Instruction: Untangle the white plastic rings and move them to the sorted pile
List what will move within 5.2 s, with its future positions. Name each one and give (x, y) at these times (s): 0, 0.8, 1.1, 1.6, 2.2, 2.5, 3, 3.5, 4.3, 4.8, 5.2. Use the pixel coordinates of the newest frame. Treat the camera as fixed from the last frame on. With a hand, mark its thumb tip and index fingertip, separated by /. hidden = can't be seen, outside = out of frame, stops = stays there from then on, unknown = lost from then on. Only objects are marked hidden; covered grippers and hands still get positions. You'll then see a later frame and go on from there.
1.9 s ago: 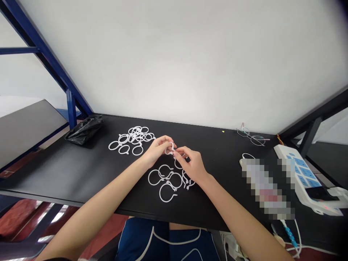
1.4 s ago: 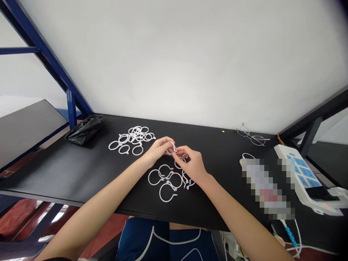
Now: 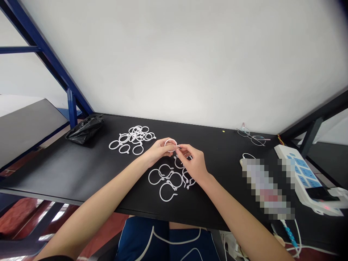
left hand: (178, 147)/(177, 146) (178, 149)/(176, 147) (178, 149)/(176, 148) (178, 151)/(177, 148) (179, 150)/(178, 148) (181, 148)/(178, 149) (180, 144)/(176, 148) (179, 144)/(173, 152) (176, 141)/(170, 155) (173, 140)/(169, 154) (172, 139)/(169, 152)
right hand: (178, 151)/(176, 148) (174, 155)/(174, 151) (175, 154)/(174, 150) (175, 154)/(174, 150) (176, 154)/(174, 151) (177, 152)/(175, 152) (174, 154)/(175, 156) (173, 157)/(174, 160) (173, 158)/(176, 164) (174, 156)/(177, 163) (175, 155)/(177, 162)

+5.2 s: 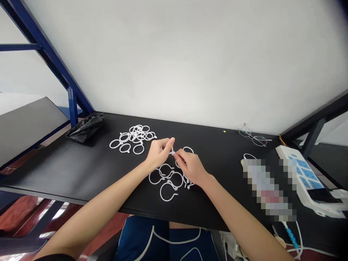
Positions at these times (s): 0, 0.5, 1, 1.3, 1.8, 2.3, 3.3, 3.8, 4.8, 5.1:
white plastic ring: (169, 148) (168, 148) (168, 148) (167, 149) (167, 149) (162, 139) (150, 137) (150, 139) hidden hidden
white plastic ring: (165, 170) (165, 170) (165, 170) (165, 170) (165, 170) (165, 170) (165, 170) (165, 170) (167, 166) (171, 164)
white plastic ring: (156, 176) (156, 176) (156, 176) (156, 176) (156, 176) (156, 176) (156, 176) (156, 176) (157, 173) (161, 169)
left hand: (173, 139)/(170, 152) (171, 138)/(170, 153) (171, 137)/(170, 153) (171, 137)/(171, 153) (171, 134)/(173, 153) (166, 129)/(166, 137) (147, 134)/(153, 136) (149, 131)/(157, 134) (160, 132)/(164, 137) (164, 133)/(166, 137)
right hand: (176, 155)/(177, 162) (175, 156)/(178, 164) (175, 156)/(178, 165) (175, 156)/(178, 165) (176, 155)/(178, 164) (178, 153)/(180, 162) (176, 154)/(177, 163) (172, 159)/(175, 161) (171, 164)/(171, 165) (176, 158)/(175, 162)

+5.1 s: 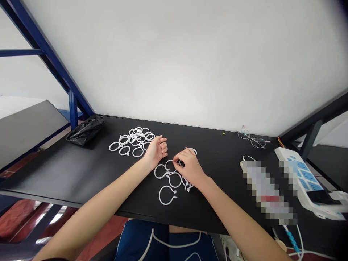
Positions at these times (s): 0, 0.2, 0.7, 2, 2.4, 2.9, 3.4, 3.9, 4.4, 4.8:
white plastic ring: (171, 166) (171, 164) (175, 156) (161, 143) (161, 144) (166, 149) stops
white plastic ring: (160, 171) (159, 171) (158, 171) (157, 167) (161, 157) stops
white plastic ring: (166, 195) (166, 195) (166, 195) (170, 179) (172, 173) (174, 166) stops
white plastic ring: (175, 181) (175, 181) (175, 181) (177, 167) (179, 156) hidden hidden hidden hidden hidden
left hand: (164, 136)/(165, 140) (165, 135)/(166, 140) (177, 143)/(174, 145) (163, 133)/(157, 143) (164, 134)/(158, 144) (171, 137)/(162, 150) (174, 141)/(165, 153) (175, 141)/(167, 154) (176, 141)/(172, 152) (174, 139)/(174, 149)
right hand: (175, 161)/(175, 165) (176, 158)/(175, 162) (181, 153)/(178, 155) (167, 194)/(156, 172) (166, 168)/(164, 158) (174, 153)/(174, 150) (176, 153)/(178, 151) (174, 155)/(176, 154) stops

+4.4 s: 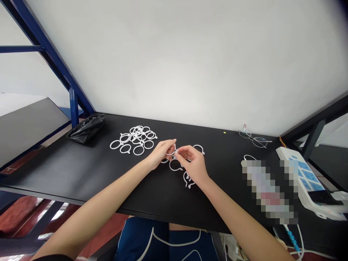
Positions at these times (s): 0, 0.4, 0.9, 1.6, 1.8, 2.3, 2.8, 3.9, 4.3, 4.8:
white plastic ring: (170, 149) (169, 148) (168, 150) (167, 152) (167, 152) (166, 153) (171, 150) (149, 132) stops
left hand: (177, 139)/(172, 151) (175, 138)/(175, 148) (170, 136)/(171, 153) (167, 134)/(172, 156) (166, 133)/(172, 156) (168, 134)/(170, 156) (178, 141)/(175, 150) (150, 129)/(155, 129) (144, 134)/(155, 130) (157, 133)/(164, 133)
right hand: (176, 154)/(177, 152) (174, 153)/(177, 154) (171, 157)/(175, 159) (173, 160)/(177, 168) (173, 160)/(177, 167) (173, 160)/(177, 169) (178, 153)/(182, 161) (181, 151)/(181, 155) stops

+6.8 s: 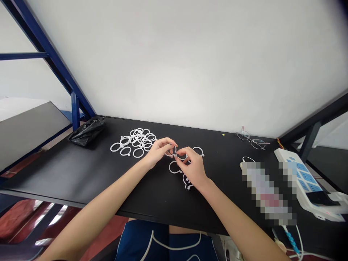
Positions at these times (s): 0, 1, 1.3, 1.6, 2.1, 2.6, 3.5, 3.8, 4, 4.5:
left hand: (175, 145)/(177, 146) (179, 148)/(178, 149) (183, 155)/(178, 150) (183, 156)/(178, 152) (181, 152)/(174, 153) (178, 147)/(174, 154) (176, 144)/(168, 157) (175, 143)/(171, 156) stops
right hand: (178, 157)/(177, 157) (178, 155)/(177, 156) (178, 154)/(177, 157) (178, 155)/(178, 157) (174, 158)/(173, 158) (174, 157)/(173, 161) (171, 160)/(171, 165) (173, 159)/(172, 162) stops

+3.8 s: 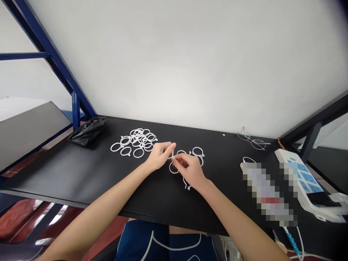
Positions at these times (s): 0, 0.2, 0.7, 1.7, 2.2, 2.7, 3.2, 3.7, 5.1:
left hand: (175, 143)/(172, 156) (174, 143)/(172, 155) (173, 143)/(173, 155) (177, 142)/(175, 158) (180, 146)/(176, 161) (180, 146)/(175, 162) (180, 146)/(176, 161) (180, 146)/(176, 161) (177, 152)/(175, 155)
right hand: (173, 159)/(172, 162) (173, 159)/(173, 161) (173, 159)/(174, 160) (171, 162)/(176, 164) (171, 164)/(178, 166) (171, 164)/(178, 167) (171, 163)/(179, 168) (171, 163)/(178, 167) (174, 160)/(177, 160)

